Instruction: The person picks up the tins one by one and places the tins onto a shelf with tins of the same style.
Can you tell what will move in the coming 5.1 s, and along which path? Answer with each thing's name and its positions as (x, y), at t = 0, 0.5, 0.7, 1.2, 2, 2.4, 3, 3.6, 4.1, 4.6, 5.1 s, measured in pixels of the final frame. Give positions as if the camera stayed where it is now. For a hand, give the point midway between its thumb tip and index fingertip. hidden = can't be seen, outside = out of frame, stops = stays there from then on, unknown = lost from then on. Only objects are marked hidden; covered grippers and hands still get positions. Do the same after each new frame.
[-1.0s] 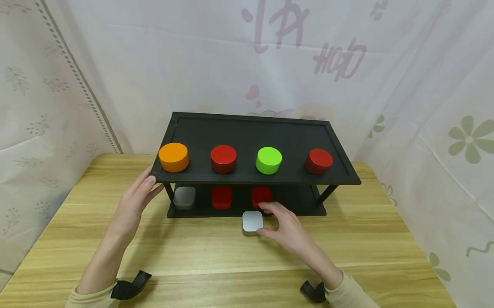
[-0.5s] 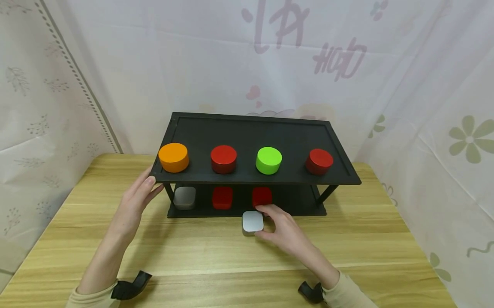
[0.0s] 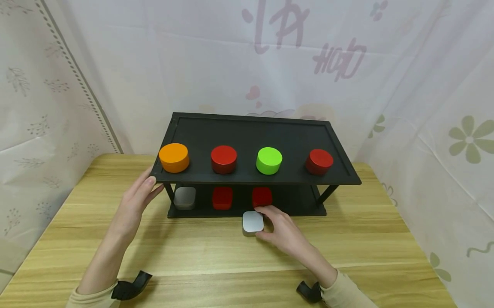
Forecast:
silver square tin: (253, 223) (253, 223) (254, 224) (262, 226) (281, 226) (291, 222) (299, 214) (304, 203) (305, 199) stops
right hand: (249, 223) (249, 223) (250, 224) (257, 226) (278, 227) (288, 223) (297, 215) (302, 204) (302, 199) stops

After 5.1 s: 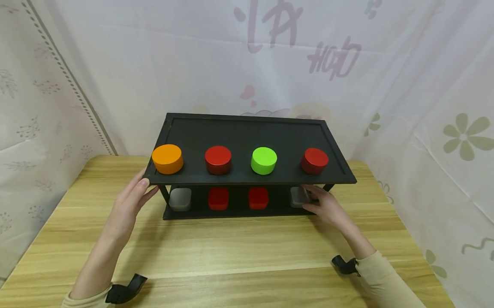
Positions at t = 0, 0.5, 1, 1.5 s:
right hand: (298, 196) (298, 195) (297, 201) (292, 206)

